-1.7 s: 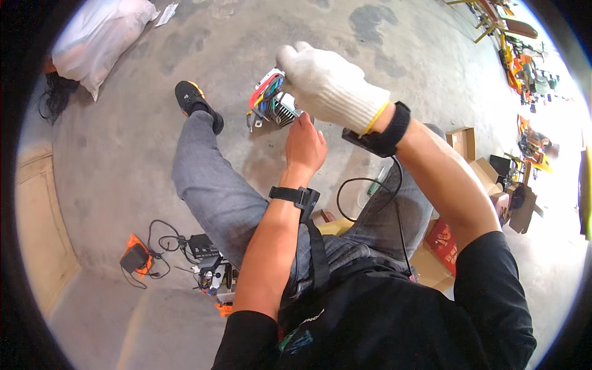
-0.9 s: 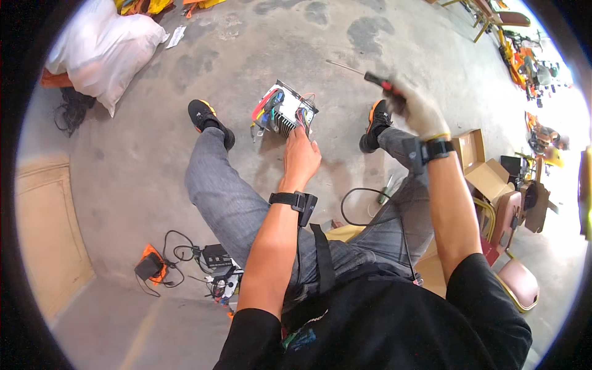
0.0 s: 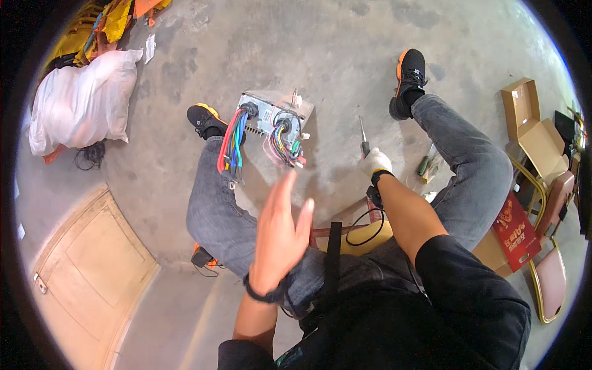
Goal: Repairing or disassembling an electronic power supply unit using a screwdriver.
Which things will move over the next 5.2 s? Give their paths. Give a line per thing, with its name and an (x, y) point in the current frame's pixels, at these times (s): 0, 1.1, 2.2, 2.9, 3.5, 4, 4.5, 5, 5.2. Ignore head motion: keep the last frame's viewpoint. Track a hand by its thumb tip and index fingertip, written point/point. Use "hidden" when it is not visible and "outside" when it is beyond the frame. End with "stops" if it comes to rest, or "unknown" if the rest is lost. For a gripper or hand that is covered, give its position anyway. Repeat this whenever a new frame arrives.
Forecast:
finned aluminum power supply unit with colored wires: (274, 117) (272, 106) (345, 32) (169, 173) (173, 162) (218, 127) (249, 114) (257, 102) (247, 102)
left hand: (308, 201)/(293, 172) (248, 149)/(247, 145) (219, 149)/(212, 116) (152, 150)/(98, 95) (223, 148)/(179, 114) (249, 141)/(220, 106) (260, 136)/(237, 101) (270, 128)/(246, 86) (265, 127)/(243, 87)
right hand: (360, 159)/(371, 158) (303, 101)/(290, 107) outside (239, 115)/(225, 32) (266, 108)/(228, 72) (278, 112)/(252, 80) (284, 113)/(271, 89) (290, 105)/(278, 72) (311, 104)/(315, 76)

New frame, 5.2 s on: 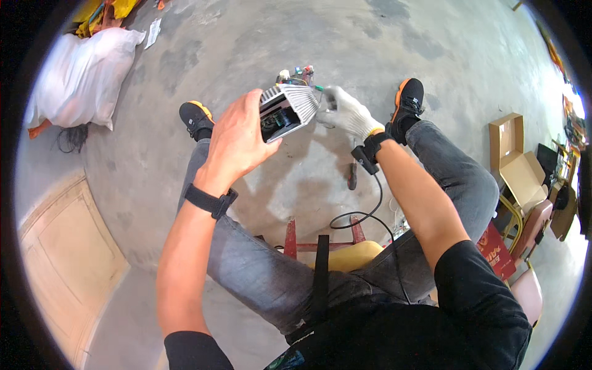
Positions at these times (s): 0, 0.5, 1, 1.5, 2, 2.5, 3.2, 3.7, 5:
finned aluminum power supply unit with colored wires: (287, 110) (277, 109) (286, 120) (278, 137) (297, 95) (284, 93) (297, 111) (302, 111) (304, 108)
metal end cover plate with slotted flange: hidden (327, 153) hidden hidden hidden (309, 136) (187, 225) (195, 218) (195, 218)
left hand: (277, 136)/(262, 90) (263, 138)/(247, 90) (255, 156)/(242, 112) (271, 162)/(242, 121) (292, 119)/(259, 91) (297, 114)/(260, 103) (190, 232)/(179, 222) (215, 236)/(203, 226) (240, 234)/(230, 228)
right hand: (319, 118)/(326, 91) (329, 137)/(324, 141) (319, 102)/(317, 109) (299, 82)/(297, 96) (332, 109)/(330, 120) (297, 99)/(298, 107) (315, 83)/(322, 81) (314, 91)/(328, 80) (314, 89)/(320, 77)

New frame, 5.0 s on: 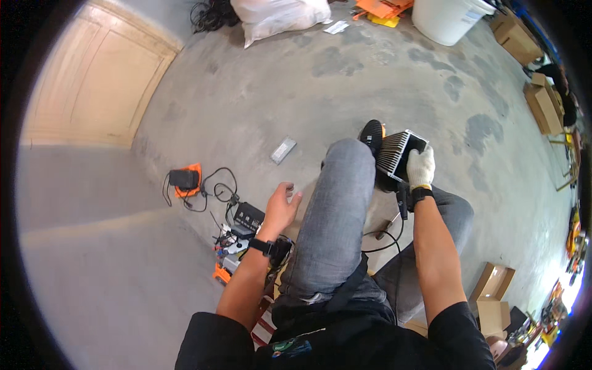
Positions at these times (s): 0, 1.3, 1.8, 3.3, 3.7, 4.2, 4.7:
finned aluminum power supply unit with colored wires: (400, 155) (400, 157) (400, 155) (410, 144) (410, 144) (395, 147) (393, 151)
metal end cover plate with slotted flange: (283, 151) (280, 149) (290, 154) (376, 117) (423, 163) (423, 151) (425, 155)
left hand: (298, 193)/(288, 185) (285, 164)/(278, 156) (289, 155)/(283, 157) (387, 102)/(384, 105) (424, 159)/(418, 158) (394, 161)/(375, 157) (406, 172)/(390, 161)
right hand: (416, 148)/(421, 146) (417, 150)/(421, 151) (415, 145)/(421, 148) (444, 166)/(439, 160) (399, 184)/(422, 165) (425, 151)/(421, 152) (427, 154)/(424, 154)

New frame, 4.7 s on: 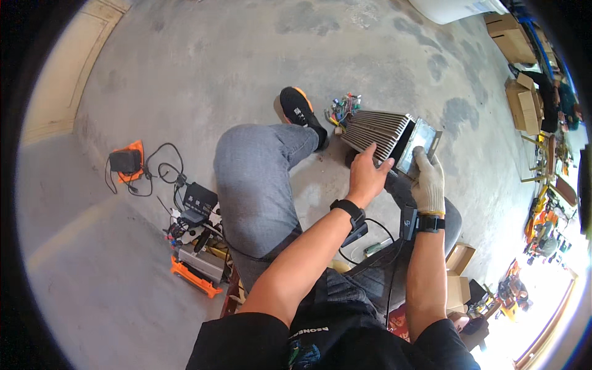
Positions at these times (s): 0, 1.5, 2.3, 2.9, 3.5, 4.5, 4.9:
finned aluminum power supply unit with colored wires: (377, 135) (375, 122) stops
metal end cover plate with slotted flange: (419, 149) (393, 136) stops
left hand: (391, 161)/(372, 144) (370, 127)/(360, 122) (381, 131)/(369, 120) (377, 135)/(365, 121) (375, 135)/(365, 120) (375, 135)/(364, 120) (374, 129)/(367, 121)
right hand: (420, 147)/(414, 144) (405, 138)/(397, 143) (401, 144)/(405, 148) stops

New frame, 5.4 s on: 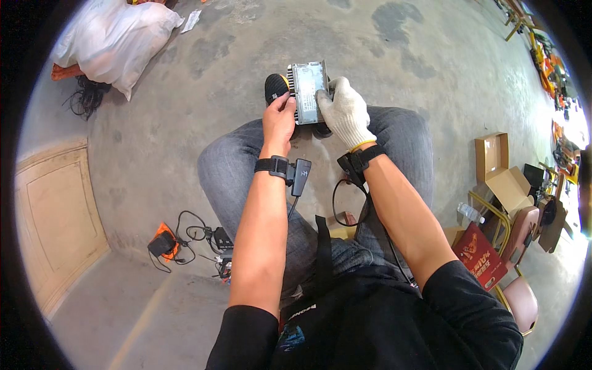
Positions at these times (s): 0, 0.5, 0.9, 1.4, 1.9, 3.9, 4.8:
finned aluminum power supply unit with colored wires: (298, 91) (298, 90) (299, 89) (300, 90) (299, 90) (303, 94) (309, 94)
left hand: (293, 97)/(290, 93) (300, 98)/(291, 93) (299, 98)/(291, 93) (300, 99)/(291, 94) (308, 99)/(291, 95) (302, 106)/(294, 105) (298, 105)/(286, 100)
right hand: (322, 93)/(334, 88) (322, 93)/(331, 86) (322, 92)/(331, 88) (320, 93)/(332, 88) (322, 95)/(333, 90) (347, 186)/(349, 181) (366, 163)/(369, 154)

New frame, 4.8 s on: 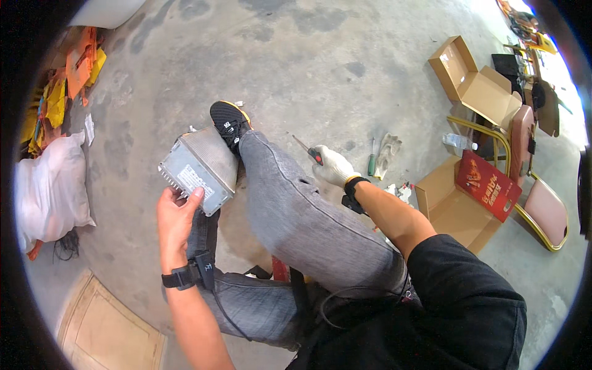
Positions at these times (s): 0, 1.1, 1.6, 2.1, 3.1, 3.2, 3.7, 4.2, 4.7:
finned aluminum power supply unit with colored wires: (204, 165) (200, 170) (187, 180) stops
screwdriver with black and red handle: (313, 153) (318, 144) (365, 175) (318, 253) (319, 244) (319, 244) (326, 236) (314, 234) (305, 229)
metal end cover plate with slotted flange: (196, 178) (193, 177) (188, 188) stops
small screw: hidden hidden hidden hidden (227, 227) (228, 228) (243, 223) (241, 219) (236, 213)
left hand: (200, 188)/(190, 184) (192, 190)/(173, 184) (232, 223)/(239, 203) (215, 237)/(224, 217) (217, 231)/(225, 224) (217, 232)/(224, 223) (235, 224)/(242, 219) (232, 222)/(241, 215) (222, 219)/(235, 208)
right hand: (316, 164)/(315, 150) (323, 157)/(327, 143) (386, 213)/(377, 170) (357, 280)/(335, 245) (355, 269)/(341, 235) (355, 268)/(340, 235) (371, 255)/(363, 225) (377, 246)/(371, 209) (367, 243)/(362, 199)

